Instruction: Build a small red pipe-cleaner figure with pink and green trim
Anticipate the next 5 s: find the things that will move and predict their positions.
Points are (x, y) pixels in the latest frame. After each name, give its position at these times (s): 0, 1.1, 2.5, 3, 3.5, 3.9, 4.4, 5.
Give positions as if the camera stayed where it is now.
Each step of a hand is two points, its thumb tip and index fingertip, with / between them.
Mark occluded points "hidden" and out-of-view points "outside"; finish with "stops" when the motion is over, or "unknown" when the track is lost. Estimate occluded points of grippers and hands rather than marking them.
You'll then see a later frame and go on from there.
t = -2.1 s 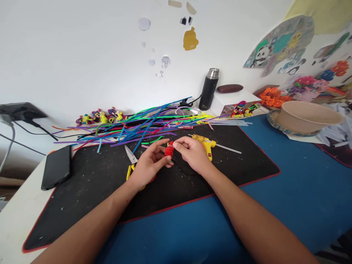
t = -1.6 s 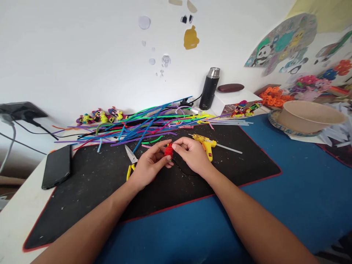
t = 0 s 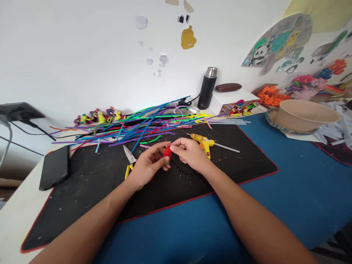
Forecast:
left hand: (171, 158)/(172, 144) (170, 156)/(168, 141) (172, 158)/(170, 145) (170, 155)/(167, 142) (169, 154)/(165, 139) (171, 156)/(168, 141) (169, 154)/(165, 139) (170, 154)/(165, 143)
right hand: (171, 147)/(171, 148) (170, 144)/(172, 147) (169, 146)/(171, 149) (170, 144)/(168, 144) (167, 145)/(166, 149) (165, 148)/(166, 150) (169, 145)/(165, 145) (167, 147)/(163, 147)

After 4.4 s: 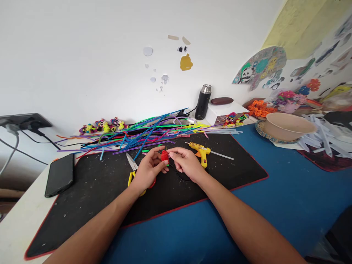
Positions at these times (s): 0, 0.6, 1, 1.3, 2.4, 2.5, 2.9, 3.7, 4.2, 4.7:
right hand: (170, 153)/(166, 153) (168, 154)/(164, 155) (169, 156)/(164, 155) (169, 152)/(165, 152) (165, 159)/(168, 159) (165, 158)/(168, 158) (166, 155)/(168, 158) (163, 160)/(169, 160) (166, 156)/(170, 158) (164, 156)/(169, 158)

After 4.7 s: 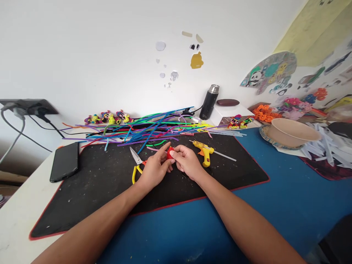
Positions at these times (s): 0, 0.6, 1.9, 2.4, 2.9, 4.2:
left hand: (175, 159)/(172, 143) (175, 158)/(171, 142) (173, 154)/(171, 142) (169, 149)/(171, 149) stops
right hand: (170, 151)/(173, 154) (169, 152)/(171, 154) (170, 152)/(169, 152) (169, 156)/(170, 157) (169, 158)/(171, 160) (170, 155)/(171, 157)

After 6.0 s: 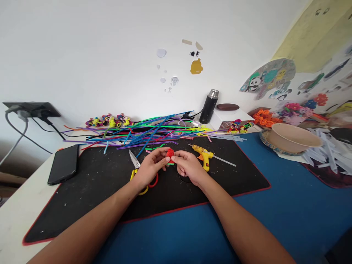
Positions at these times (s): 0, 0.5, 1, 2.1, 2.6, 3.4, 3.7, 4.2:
red pipe-cleaner figure with green base: (171, 155) (169, 155) (167, 153) (167, 152) (167, 152) (167, 165) stops
left hand: (172, 158)/(172, 150) (173, 159)/(171, 151) (170, 158)/(167, 147) (170, 156)/(166, 146) (171, 156)/(165, 148) (164, 167)/(163, 165) (165, 167)/(163, 166) (164, 169)/(163, 170)
right hand: (170, 156)/(170, 158) (171, 155)/(169, 156) (169, 158)/(168, 158) (174, 151)/(173, 155) stops

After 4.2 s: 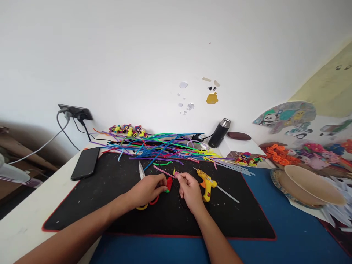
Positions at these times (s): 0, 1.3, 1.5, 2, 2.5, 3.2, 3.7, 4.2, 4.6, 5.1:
long green pipe cleaner: hidden hidden (168, 134) (150, 135) (165, 126) (203, 177) (203, 176) (203, 175) (204, 176) (199, 177)
left hand: (166, 188)/(165, 189) (160, 142)/(162, 143) (160, 140)/(160, 142) (128, 135)/(127, 134) (148, 146)/(148, 146) (172, 177)/(168, 182) (164, 168)/(165, 169) (167, 180)/(167, 184) (166, 177)/(164, 182) (166, 166)/(162, 170)
right hand: (178, 174)/(176, 178) (174, 178)/(171, 184) (173, 181)/(170, 185) (174, 180)/(171, 185) (175, 176)/(174, 182) (185, 170)/(180, 175) (190, 168)/(181, 173) (191, 168)/(181, 174) (190, 168)/(180, 174) (188, 168)/(178, 172)

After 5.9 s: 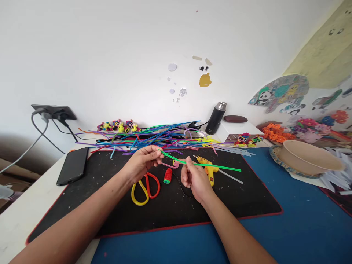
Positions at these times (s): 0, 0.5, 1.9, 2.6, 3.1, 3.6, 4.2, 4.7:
long green pipe cleaner: (199, 165) (197, 163) (174, 168) stops
left hand: (163, 151)/(161, 152) (165, 157)/(162, 158) (174, 161)/(170, 164) (168, 165)/(169, 167) (166, 163)/(167, 165) (168, 162)/(168, 166) (168, 164)/(169, 165) (169, 167)/(171, 169)
right hand: (189, 155)/(186, 179) (185, 156)/(176, 169) (172, 170)/(169, 169) (175, 166)/(172, 172) (174, 168)/(169, 175) (173, 168)/(171, 178) (174, 169)/(170, 176) (176, 166)/(173, 173)

